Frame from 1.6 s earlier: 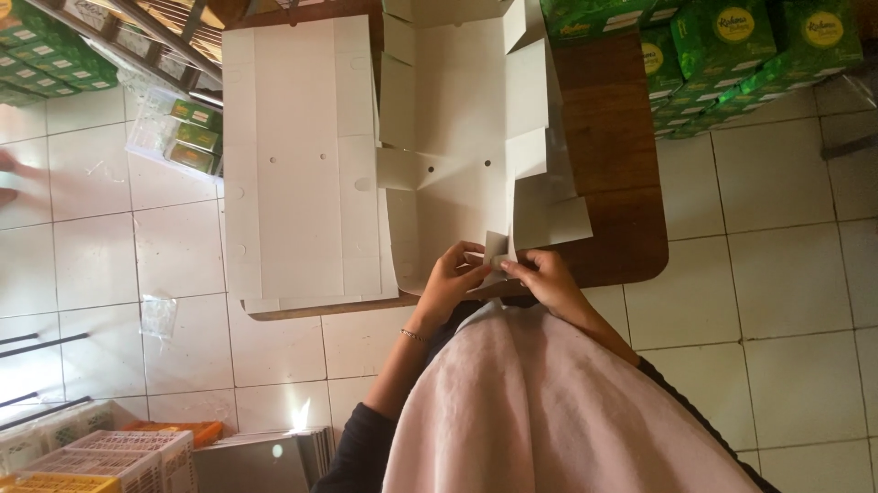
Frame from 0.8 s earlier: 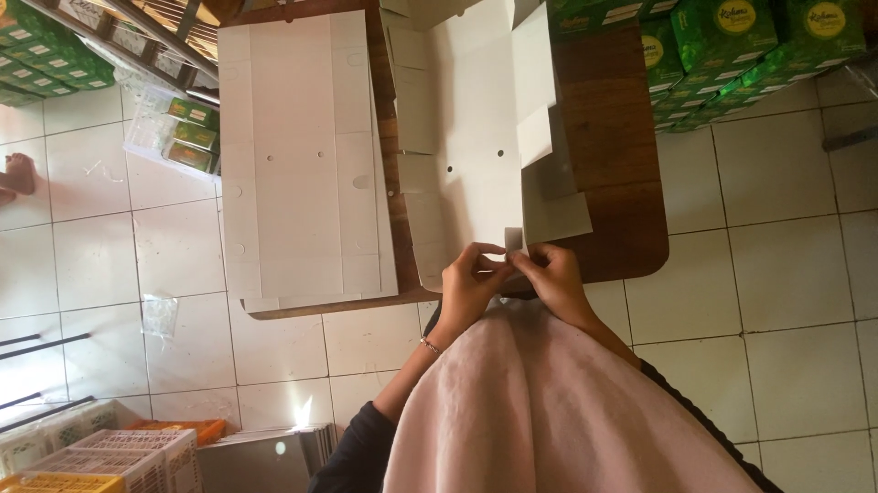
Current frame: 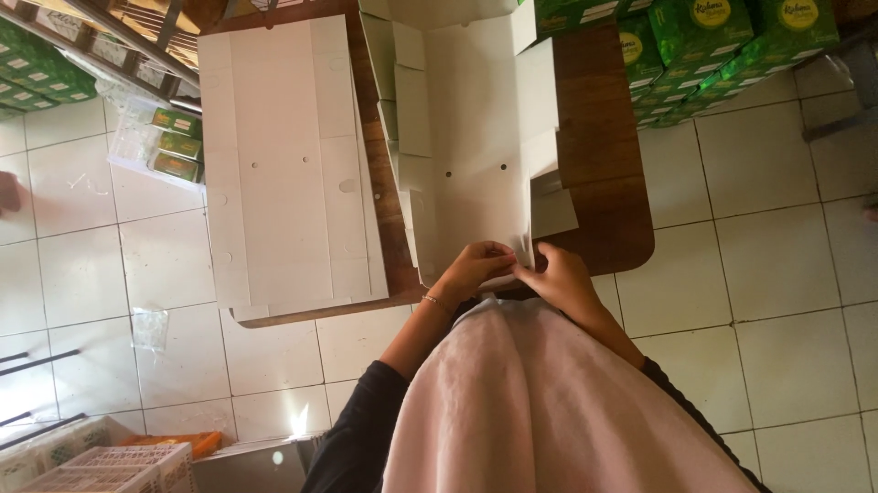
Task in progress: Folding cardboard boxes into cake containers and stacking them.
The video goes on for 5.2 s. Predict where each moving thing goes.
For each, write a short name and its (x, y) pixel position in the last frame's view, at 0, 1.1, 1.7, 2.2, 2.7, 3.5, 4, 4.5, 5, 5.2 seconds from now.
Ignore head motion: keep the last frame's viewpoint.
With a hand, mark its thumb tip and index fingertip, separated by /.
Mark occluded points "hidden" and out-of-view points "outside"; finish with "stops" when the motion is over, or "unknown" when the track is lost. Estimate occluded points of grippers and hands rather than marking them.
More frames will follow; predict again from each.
green and white cardboard cake box: (475, 151) (461, 152) (477, 150) (469, 145) (523, 202) (518, 197) (507, 208) (496, 199) (470, 198) (468, 192)
left hand: (510, 257)/(511, 258) (443, 219)/(425, 201) (470, 236)/(461, 230) (429, 221)/(423, 234) (433, 217)/(426, 216) (434, 215)/(424, 210) (420, 224)/(406, 215) (422, 227)/(404, 224) (419, 242)/(402, 234) (425, 242)/(405, 238)
right hand: (512, 268)/(537, 265) (543, 268)/(556, 258) (415, 198)/(457, 186) (459, 196)/(447, 173) (464, 201)/(464, 189) (501, 216)/(502, 209) (516, 228)/(517, 224) (514, 235)/(516, 235) (433, 222)/(441, 226) (426, 224)/(434, 230)

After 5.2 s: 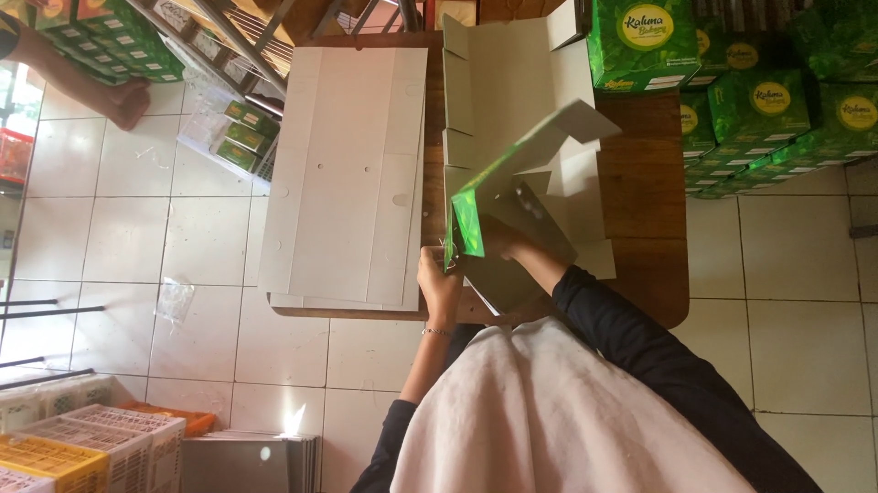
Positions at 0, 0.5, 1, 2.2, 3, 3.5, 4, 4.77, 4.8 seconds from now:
green and white cardboard cake box: (510, 219) (509, 227) (505, 224) (462, 180) (429, 196) (424, 209) (422, 217) (434, 253) (433, 255)
left hand: (461, 259)/(443, 253) (457, 262)/(445, 257) (452, 264)/(439, 248) (482, 230)/(464, 248) (451, 183)/(450, 180) (488, 223)/(488, 200) (490, 230)/(491, 203) (478, 231)/(475, 220) (478, 231)/(474, 220)
right hand: (464, 243)/(469, 250) (455, 244)/(457, 247) (451, 247)/(451, 249) (519, 238)/(525, 231) (533, 214)/(535, 210) (507, 220)/(510, 220) (499, 219)/(501, 222) (507, 228)/(508, 234) (508, 229)/(507, 234)

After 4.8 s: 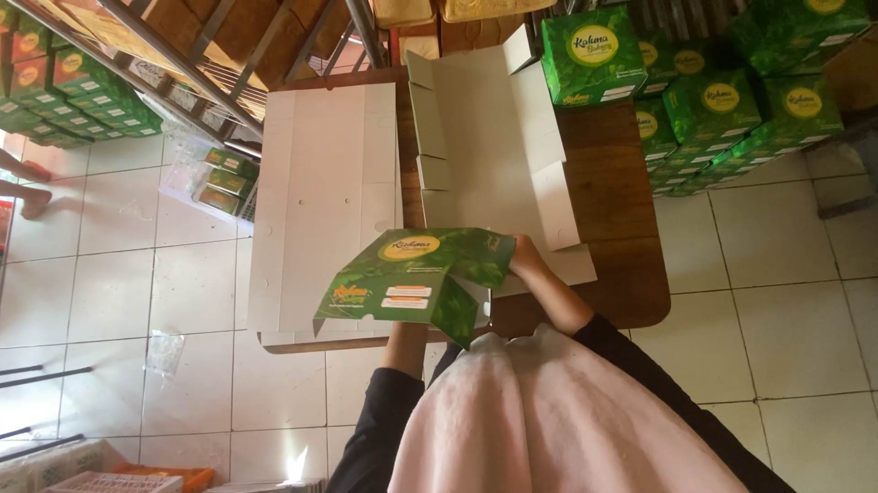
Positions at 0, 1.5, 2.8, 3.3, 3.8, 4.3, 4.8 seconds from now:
green and white cardboard cake box: (418, 277) (486, 273) (497, 243) (507, 238) (501, 240) (509, 243) (493, 239)
left hand: (459, 249)/(454, 239) (447, 267)/(444, 259) (430, 221)/(429, 213) (462, 227)/(457, 226) (470, 245)/(455, 230) (457, 238)/(451, 225) (424, 223)/(415, 227)
right hand: (488, 244)/(489, 249) (506, 267)/(508, 266) (480, 224)/(485, 212) (473, 241)/(481, 231) (486, 233)/(490, 215) (485, 220)/(484, 221) (565, 226)/(593, 210)

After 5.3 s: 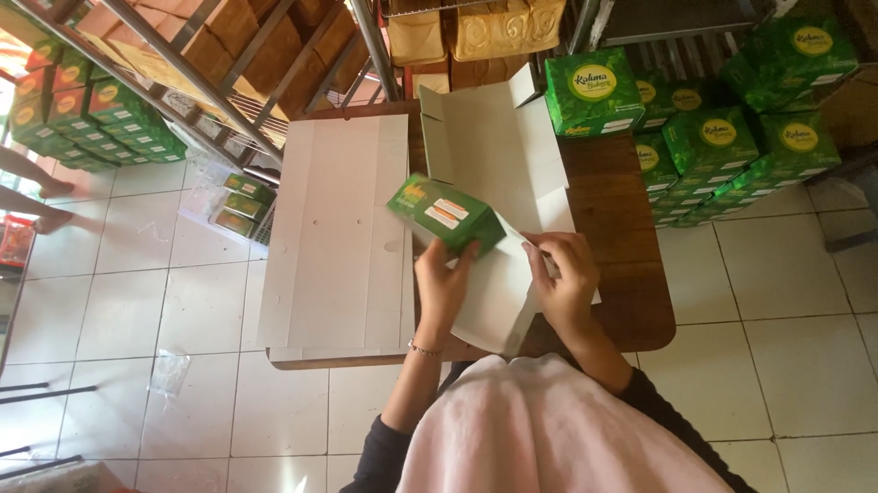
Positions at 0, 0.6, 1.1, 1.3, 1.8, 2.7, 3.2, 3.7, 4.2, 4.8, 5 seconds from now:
green and white cardboard cake box: (477, 253) (478, 252) (478, 248) (478, 248) (483, 258) (508, 247) (521, 252) (491, 253) (488, 264) stops
left hand: (473, 245)/(465, 237) (488, 261)/(491, 241) (484, 256)/(475, 243) (485, 258)/(476, 257) (485, 265)/(486, 249) (503, 257)/(508, 252) (462, 257)/(460, 235) (430, 248)/(440, 213) (444, 262)/(442, 239) (464, 269)/(437, 247) (464, 267)/(437, 245)
right hand: (528, 245)/(529, 238) (507, 259)/(516, 254) (501, 264)/(509, 257) (501, 262)/(507, 258) (498, 265)/(513, 252) (542, 219)/(553, 214) (569, 234)/(568, 213) (532, 240)/(529, 219) (533, 260)/(532, 233) (501, 286)/(528, 248) (501, 285)/(530, 247)

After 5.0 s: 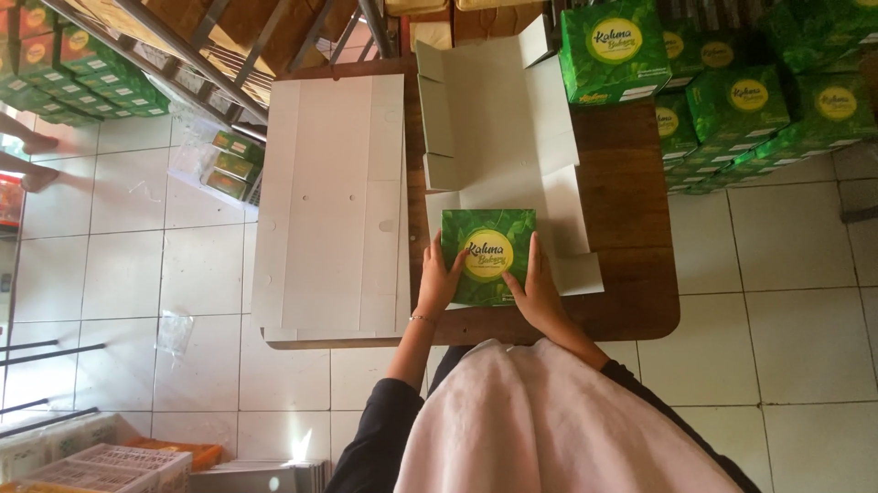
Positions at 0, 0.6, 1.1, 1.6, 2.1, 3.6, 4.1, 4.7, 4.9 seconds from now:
green and white cardboard cake box: (488, 256) (551, 243) (674, 63) outside outside (632, 34) stops
left hand: (465, 254)/(437, 229) (486, 271)/(474, 245) (572, 122)/(551, 96) (566, 64)/(550, 45) (552, 78)/(536, 60) (453, 290)/(427, 267) (446, 283)/(436, 270) (451, 288)/(432, 272) (450, 286)/(428, 268)
right hand: (504, 274)/(537, 234) (571, 282)/(585, 258) (679, 116)/(682, 100) (668, 38)/(671, 25) (660, 46)/(673, 34) (557, 297)/(598, 264) (561, 294)/(600, 264) (566, 284)/(588, 263) (570, 273)/(579, 273)

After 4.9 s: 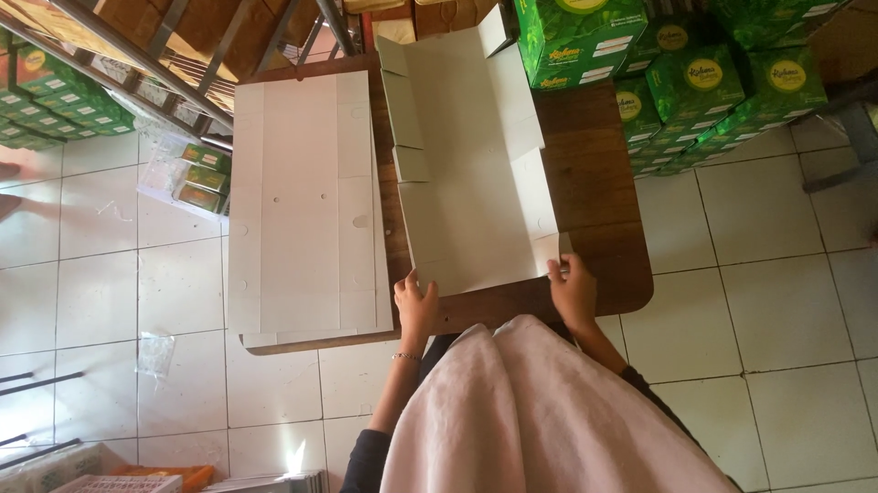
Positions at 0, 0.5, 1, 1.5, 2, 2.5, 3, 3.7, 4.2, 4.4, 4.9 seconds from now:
green and white cardboard box blank: (471, 163) (474, 160) (471, 156) (470, 114) (463, 213) (486, 204) (370, 197) (406, 195) (392, 193) stops
left hand: (433, 284)/(410, 268) (423, 274)/(419, 264) (479, 299)/(483, 270) (482, 295)/(485, 256) (436, 256)/(440, 231) (422, 231)/(424, 204) (381, 262)/(368, 254) (440, 280)/(428, 265) (455, 278)/(447, 277) stops
right hand: (549, 261)/(558, 260) (573, 247)/(561, 249) (574, 230)/(553, 234) (614, 68)/(592, 56) (592, 288)/(553, 279) (581, 286)/(588, 275) (527, 255)/(518, 228) (494, 284)/(495, 281) (468, 265)/(473, 262) (470, 270)/(471, 266) (476, 277)/(478, 273)

